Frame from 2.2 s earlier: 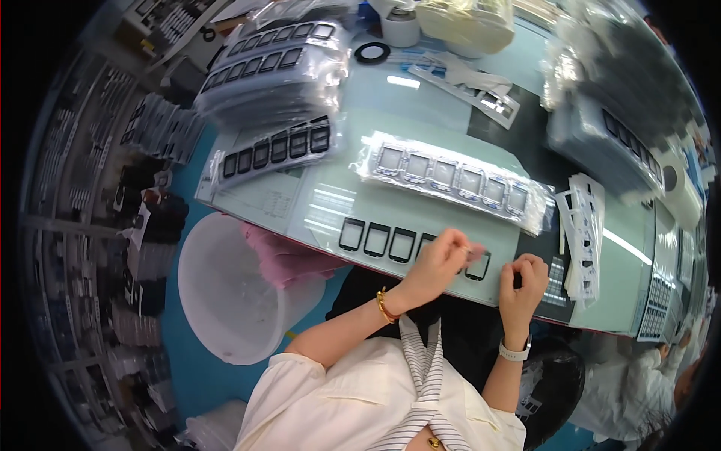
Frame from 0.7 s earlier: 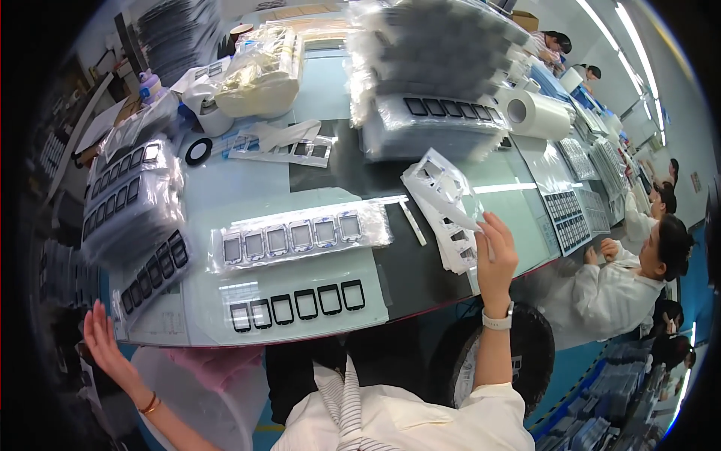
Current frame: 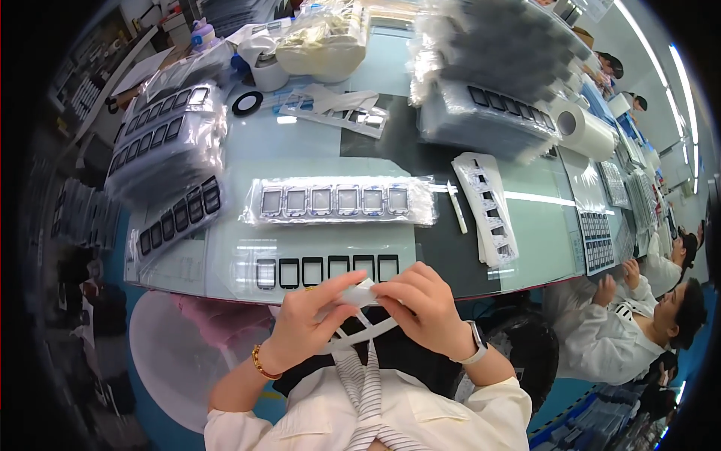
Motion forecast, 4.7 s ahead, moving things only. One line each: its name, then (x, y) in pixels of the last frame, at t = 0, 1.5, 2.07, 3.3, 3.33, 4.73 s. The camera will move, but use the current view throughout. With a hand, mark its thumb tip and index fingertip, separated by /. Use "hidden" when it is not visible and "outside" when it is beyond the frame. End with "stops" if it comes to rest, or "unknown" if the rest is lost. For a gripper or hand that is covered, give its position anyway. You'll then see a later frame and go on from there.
white backing strip with cutouts: (360, 319) (347, 338) (347, 325) (353, 335) stops
white adhesive frame: hidden (379, 321) (386, 333) (390, 273) stops
left hand: (349, 308)/(357, 274) (366, 309)/(375, 295) (349, 282)/(362, 272) (376, 304)/(384, 292) (376, 304)/(384, 292) (376, 301)/(381, 286)
right hand: (382, 302)/(378, 290) (396, 336)/(398, 330) (402, 347)/(400, 347) (401, 263)/(407, 262) stops

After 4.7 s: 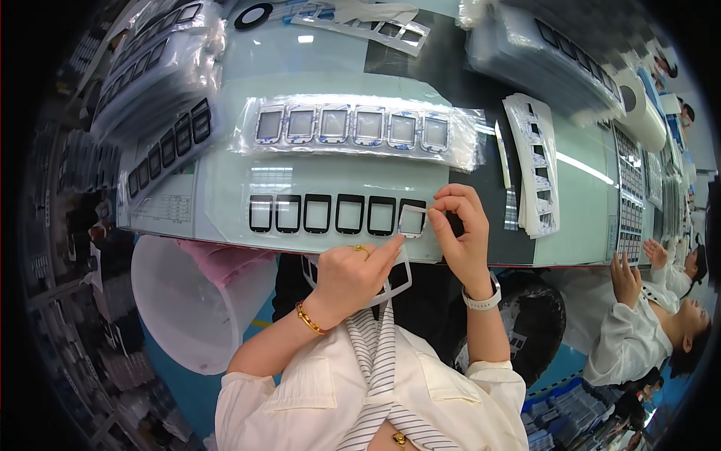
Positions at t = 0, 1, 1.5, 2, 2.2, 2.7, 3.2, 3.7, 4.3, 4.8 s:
white backing strip with cutouts: (363, 291) (363, 291) (378, 294) (366, 302) (361, 303) (358, 297) (355, 294) stops
left hand: (391, 254)/(400, 237) (392, 252)/(398, 239) (399, 266)/(401, 236) (374, 284)/(373, 273) (374, 283)/(372, 274) (368, 263)/(351, 266) (372, 257)/(369, 245) (371, 256)/(371, 243) (376, 255)/(378, 239) (383, 255)/(391, 242)
right hand: (432, 212)/(435, 209) (435, 203)/(431, 193) (439, 233)/(430, 216) (416, 261)/(419, 253) (397, 284)/(397, 275) (408, 208)/(412, 205) (402, 204)/(404, 200) stops

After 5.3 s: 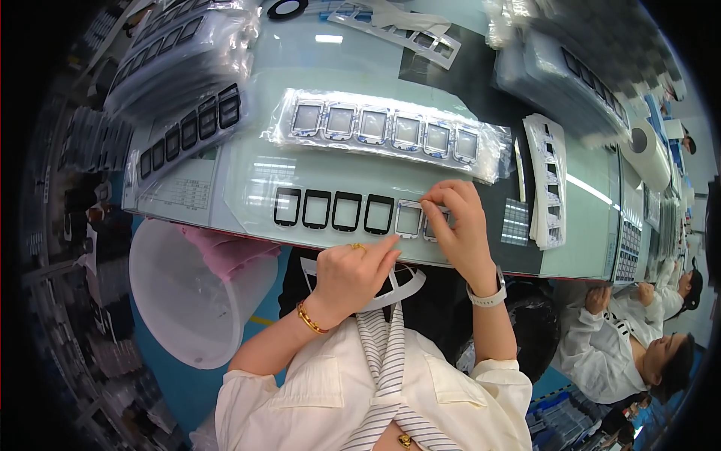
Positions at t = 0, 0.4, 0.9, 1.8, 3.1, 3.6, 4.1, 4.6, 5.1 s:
left hand: (394, 255)/(395, 235) (400, 237)/(396, 214) (398, 224)/(402, 203) (373, 267)/(370, 262) (366, 254)/(368, 240) (367, 252)/(368, 237) (381, 253)/(387, 239) (382, 251)/(387, 238) (375, 260)/(371, 229)
right hand: (428, 204)/(429, 200) (426, 205)/(427, 200) (440, 217)/(431, 199) (403, 270)/(400, 261) (399, 204)/(402, 199) (400, 203)/(401, 200) (399, 205)/(401, 201) (400, 200)/(400, 196) (385, 275)/(382, 254)

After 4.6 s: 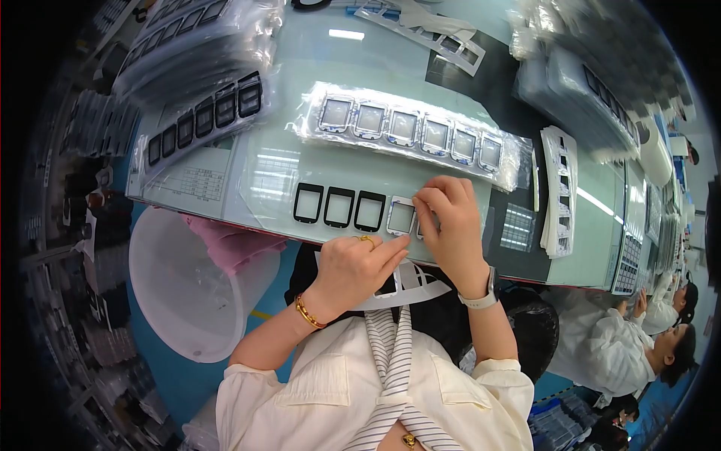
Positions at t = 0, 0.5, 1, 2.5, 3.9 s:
white backing strip with cutouts: (386, 290) (384, 297) (369, 296) (358, 280) (362, 285)
left hand: (401, 252)/(406, 240) (396, 262)/(395, 231) (367, 271)/(363, 268) (358, 245)/(358, 232) (373, 246)/(377, 236)
right hand: (421, 203)/(421, 198) (405, 277)/(405, 256) (400, 274)/(401, 263) (393, 200)/(395, 197) (392, 195)/(390, 188)

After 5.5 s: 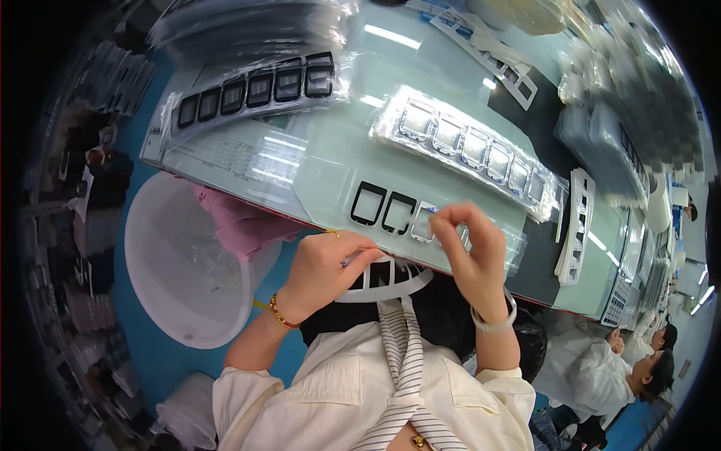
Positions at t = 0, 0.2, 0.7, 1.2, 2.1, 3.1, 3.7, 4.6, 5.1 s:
white backing strip with cutouts: (379, 281) (375, 276) (375, 278) (375, 279) (379, 284) (387, 282) (352, 273) (357, 267) (360, 264)
white adhesive frame: (424, 225) (399, 214) stops
white adhesive frame: hidden hidden hidden hidden hidden (385, 265) (421, 224) (386, 212) (368, 206)
right hand: (429, 234)/(429, 232) (424, 204)/(424, 201) (420, 205)/(422, 201) (418, 205)/(421, 201) (419, 201)/(421, 197) (408, 265)/(405, 256) (419, 222)/(422, 219) unknown

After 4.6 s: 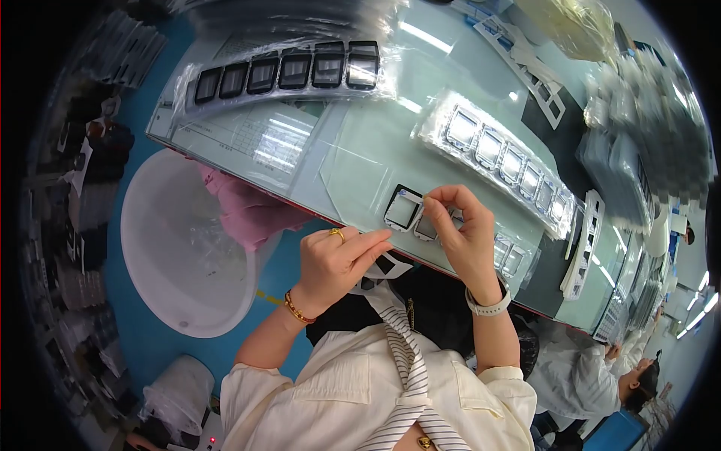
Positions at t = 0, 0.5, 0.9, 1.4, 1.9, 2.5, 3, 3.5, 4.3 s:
white adhesive frame: (421, 219) (401, 210) stops

